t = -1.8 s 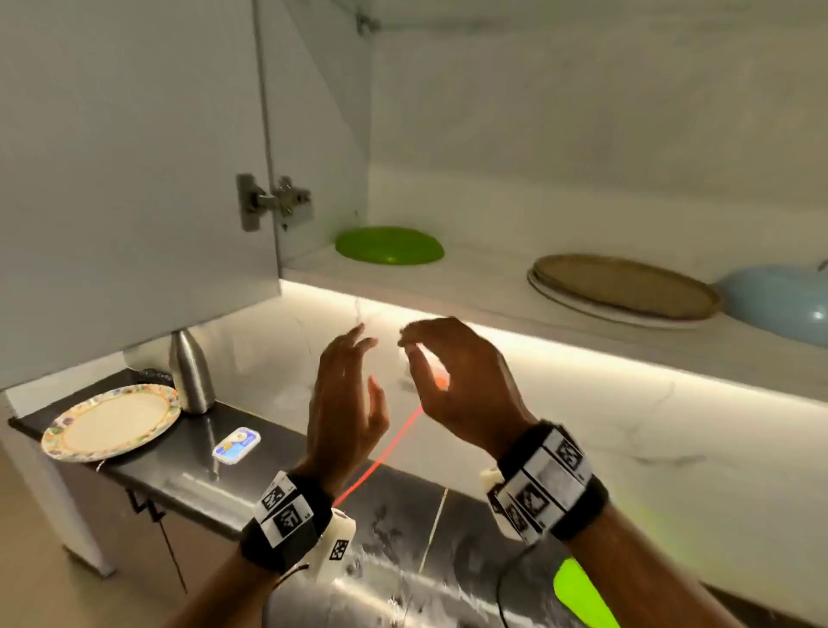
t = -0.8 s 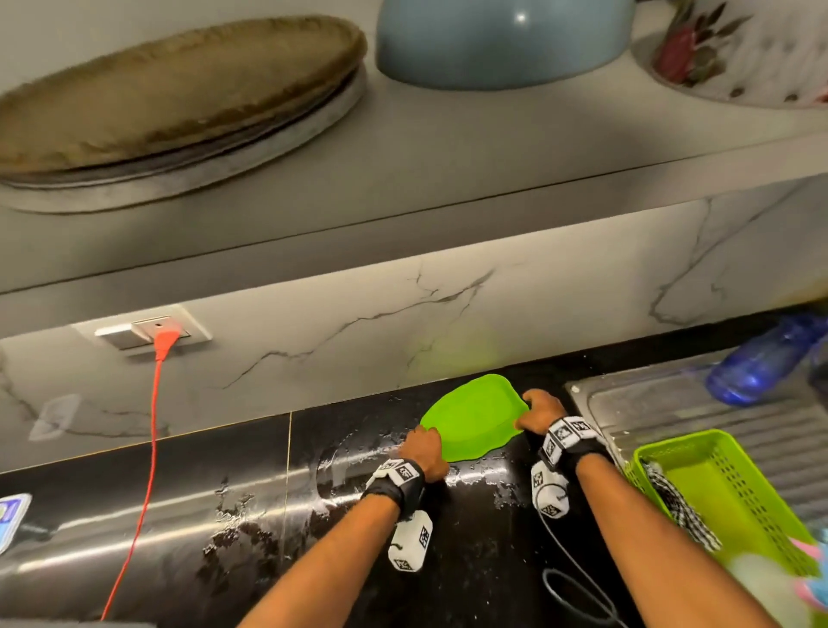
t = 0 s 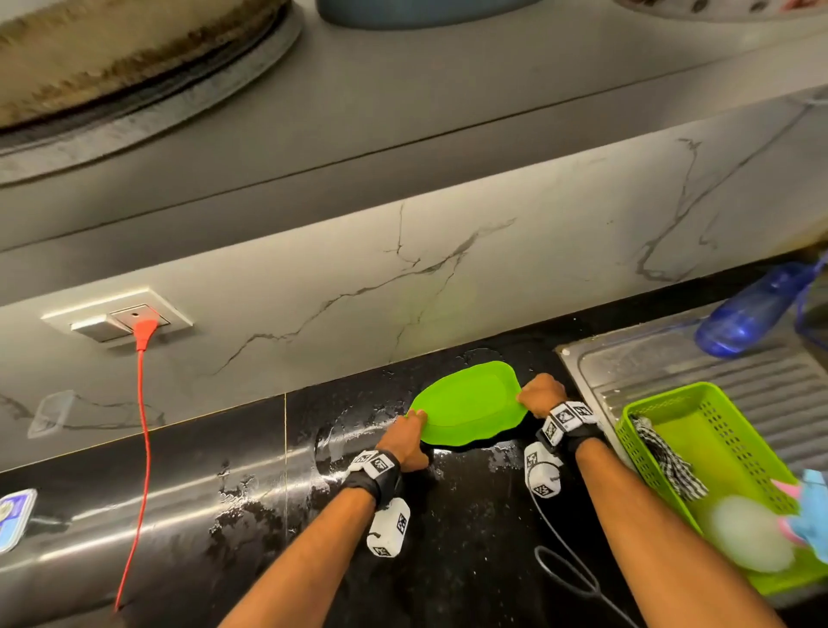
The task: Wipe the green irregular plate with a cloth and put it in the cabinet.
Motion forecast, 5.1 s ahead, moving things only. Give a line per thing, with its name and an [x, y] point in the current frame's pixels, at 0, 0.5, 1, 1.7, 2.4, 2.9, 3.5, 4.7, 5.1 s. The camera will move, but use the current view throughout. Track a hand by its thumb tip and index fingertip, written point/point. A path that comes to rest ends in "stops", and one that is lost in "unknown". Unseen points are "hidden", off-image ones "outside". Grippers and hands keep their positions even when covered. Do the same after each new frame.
green leaf-shaped plate: [468, 404] [486, 430] [488, 463] [484, 442] [507, 457] [489, 460] [502, 476] [473, 436] [486, 434]
black and white checkered cloth: [669, 460] [669, 460] [663, 452] [656, 441] [590, 456] [520, 476] [525, 426] [521, 459] [511, 456]
left hand: [421, 453]/[420, 417] [418, 461]/[409, 428] [453, 485]/[466, 464] [480, 488]/[464, 445] [496, 491]/[486, 455] [495, 494]/[481, 451] [494, 499]/[490, 455] [472, 477]/[462, 423] [509, 491]/[488, 418]
right hand: [524, 399]/[528, 399] [521, 416]/[512, 421] [545, 387]/[538, 374] [665, 475]/[672, 458] [589, 451]/[595, 450] [511, 524]/[510, 441] [534, 471]/[506, 400] [537, 514]/[501, 447] [507, 499]/[486, 438]

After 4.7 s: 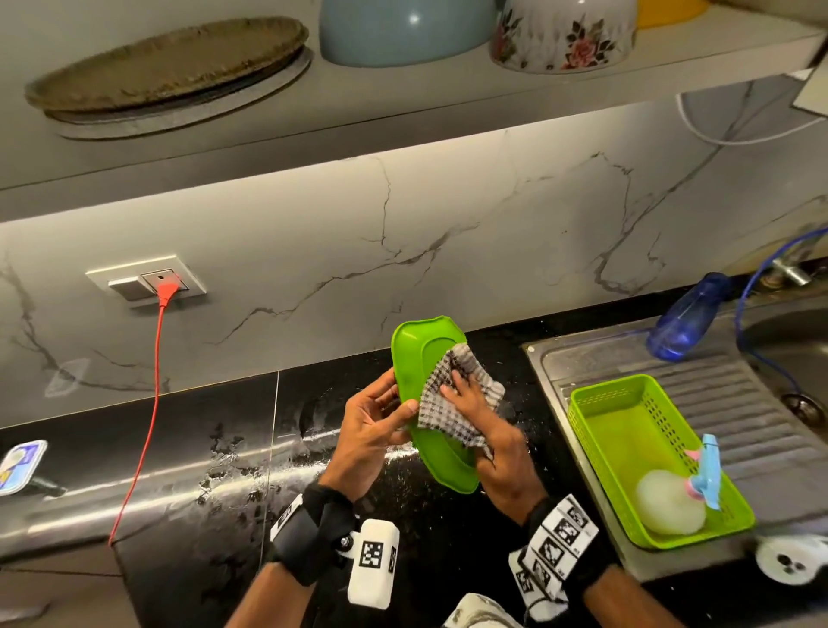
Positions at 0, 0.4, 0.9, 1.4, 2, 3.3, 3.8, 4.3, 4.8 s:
green leaf-shaped plate: [433, 399] [449, 394] [459, 412] [440, 417] [414, 402] [413, 438] [435, 441] [446, 428] [402, 365]
black and white checkered cloth: [459, 396] [447, 386] [446, 386] [438, 407] [429, 454] [481, 444] [454, 396] [436, 404] [494, 450]
left hand: [418, 405]/[415, 367] [443, 412]/[434, 361] [452, 414]/[444, 374] [426, 435]/[419, 376] [371, 388]/[381, 380] [354, 407]/[362, 386] [393, 392]/[404, 374] [403, 386]/[414, 367] [336, 343]/[348, 325]
right hand: [471, 445]/[444, 387] [445, 425]/[430, 373] [448, 428]/[428, 379] [458, 450]/[428, 398] [449, 490]/[407, 455] [499, 494]/[474, 435] [471, 460]/[432, 395] [422, 446]/[408, 414] [503, 474]/[477, 442]

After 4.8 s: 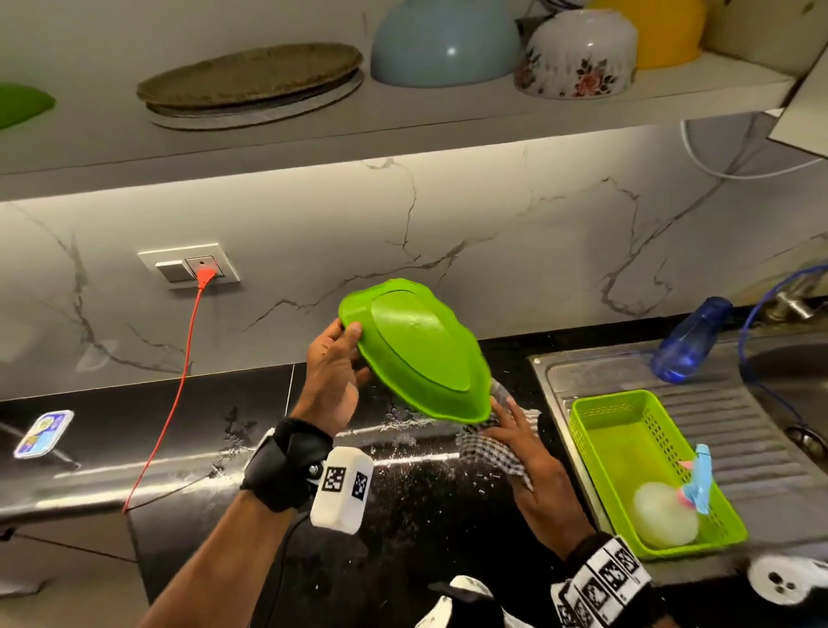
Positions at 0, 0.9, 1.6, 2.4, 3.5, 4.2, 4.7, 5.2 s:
green leaf-shaped plate: [417, 351] [416, 342] [416, 356] [405, 367] [405, 364] [442, 389] [457, 402] [469, 404]
black and white checkered cloth: [495, 434] [479, 396] [445, 415] [466, 433] [446, 428] [506, 423] [541, 435] [566, 400]
left hand: [359, 325]/[371, 311] [375, 334]/[385, 320] [382, 338]/[394, 330] [358, 343]/[370, 332] [371, 346]/[385, 343] [437, 438]/[474, 411] [389, 396]/[377, 367] [396, 406]/[408, 399]
right hand: [502, 457]/[480, 425] [471, 434]/[458, 381] [451, 451]/[422, 398] [475, 455]/[461, 398] [458, 455]/[422, 402] [499, 388]/[509, 387] [525, 405]/[537, 401] [554, 386]/[555, 378]

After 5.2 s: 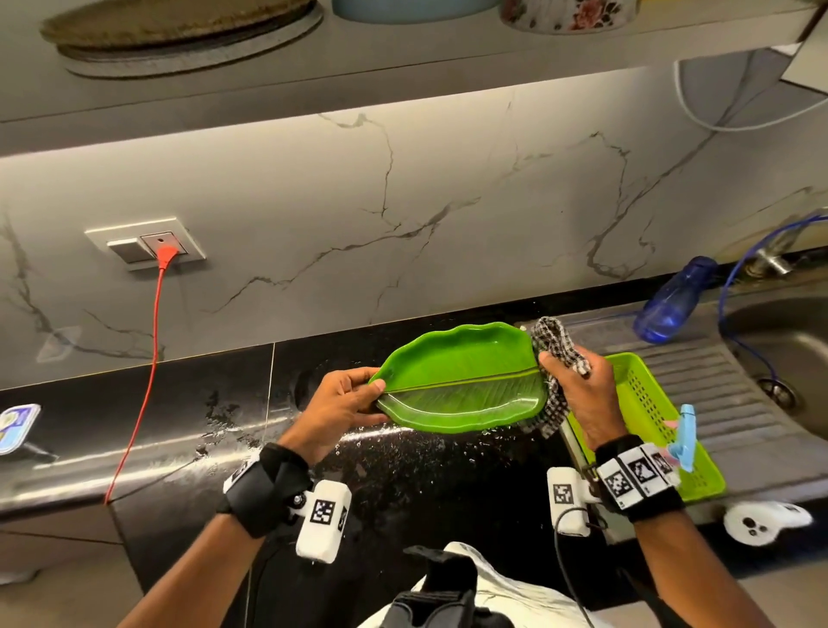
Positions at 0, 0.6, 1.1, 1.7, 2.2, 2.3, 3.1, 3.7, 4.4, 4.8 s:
green leaf-shaped plate: [458, 378] [480, 365] [466, 359] [441, 368] [435, 365] [439, 366] [437, 364] [438, 367] [423, 331] [432, 321]
black and white checkered cloth: [556, 369] [439, 374] [419, 399] [505, 377] [511, 363] [514, 357] [485, 335] [465, 312] [496, 324] [465, 363]
left hand: [383, 385]/[395, 376] [402, 383]/[416, 373] [379, 361]/[410, 376] [395, 394]/[395, 358] [392, 395]/[391, 356] [394, 397]/[393, 361] [408, 393]/[406, 347] [398, 385]/[401, 345] [379, 365]/[380, 324] [392, 365]/[384, 322]
right hand: [543, 356]/[544, 347] [412, 406]/[408, 354] [417, 449]/[379, 397] [514, 417]/[474, 369] [507, 396]/[484, 356] [504, 384]/[494, 344] [450, 355]/[458, 312] [444, 340]/[439, 297] [481, 346]/[475, 309] [454, 392]/[439, 349]

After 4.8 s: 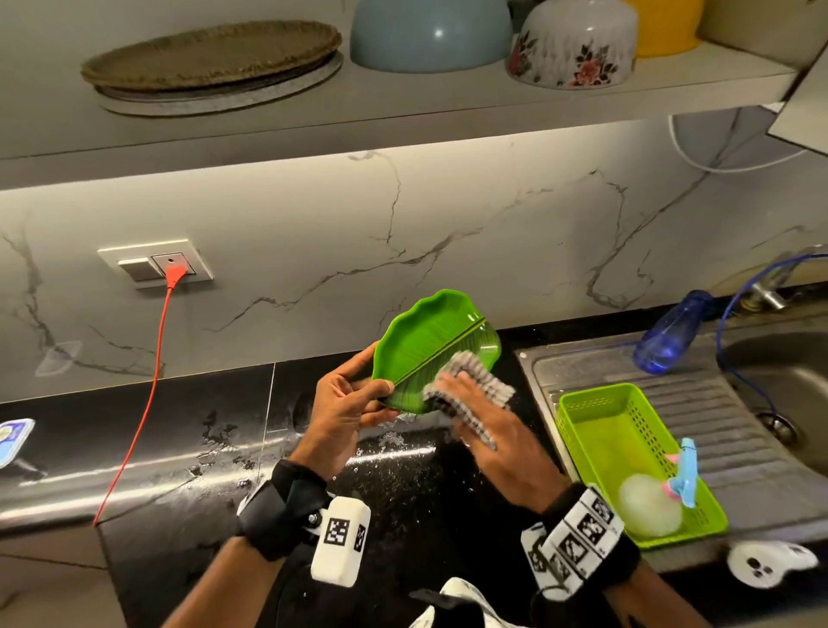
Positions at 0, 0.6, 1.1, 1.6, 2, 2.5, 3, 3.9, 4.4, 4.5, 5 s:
green leaf-shaped plate: [435, 348] [440, 349] [434, 357] [433, 378] [449, 378] [452, 396] [452, 399] [434, 360] [308, 193] [250, 143] outside
black and white checkered cloth: [467, 391] [437, 366] [406, 413] [498, 362] [410, 372] [494, 367] [613, 381] [596, 413] [587, 429] stops
left hand: [395, 391]/[387, 348] [399, 393]/[401, 349] [380, 371]/[384, 367] [395, 395]/[396, 354] [393, 403]/[399, 379] [413, 414]/[417, 366] [418, 414]/[418, 371] [361, 396]/[371, 347] [192, 270]/[159, 243] [97, 223]/[60, 205] outside
right hand: [455, 420]/[441, 376] [403, 388]/[405, 335] [397, 471]/[354, 413] [488, 382]/[476, 351] [387, 401]/[372, 355] [519, 401]/[490, 345] [632, 399]/[629, 382] [499, 326]/[492, 308] [415, 140]/[420, 82] [376, 78]/[384, 7] unknown

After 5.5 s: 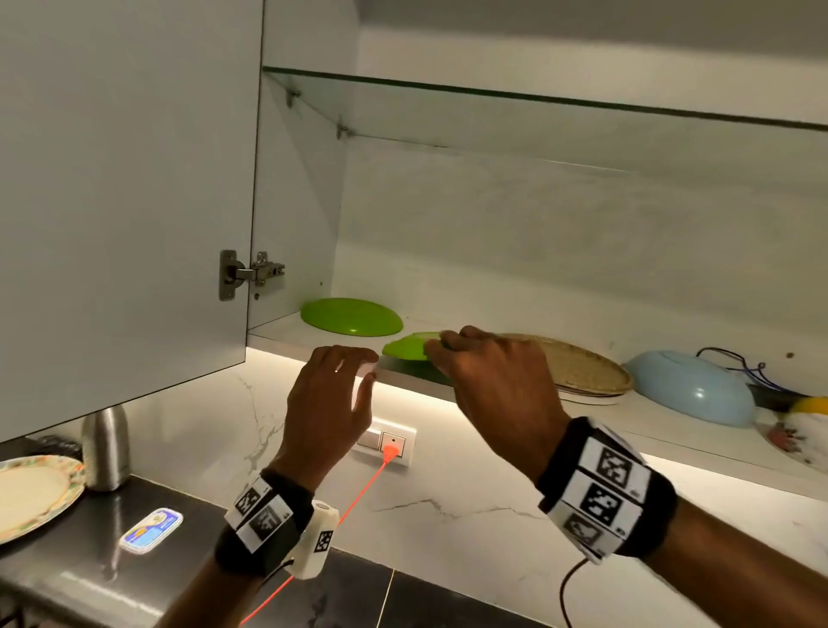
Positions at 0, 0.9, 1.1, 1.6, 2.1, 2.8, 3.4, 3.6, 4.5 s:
green leaf-shaped plate: [418, 347] [432, 342] [434, 344] [441, 350] stops
left hand: [366, 377]/[371, 361] [366, 381]/[365, 362] [364, 379]/[366, 362] [375, 382]/[371, 363] [539, 467]/[534, 433] unknown
right hand: [470, 376]/[448, 369] [431, 367]/[424, 366] [438, 369]/[428, 355] [476, 407]/[469, 376] [692, 507]/[683, 464] unknown

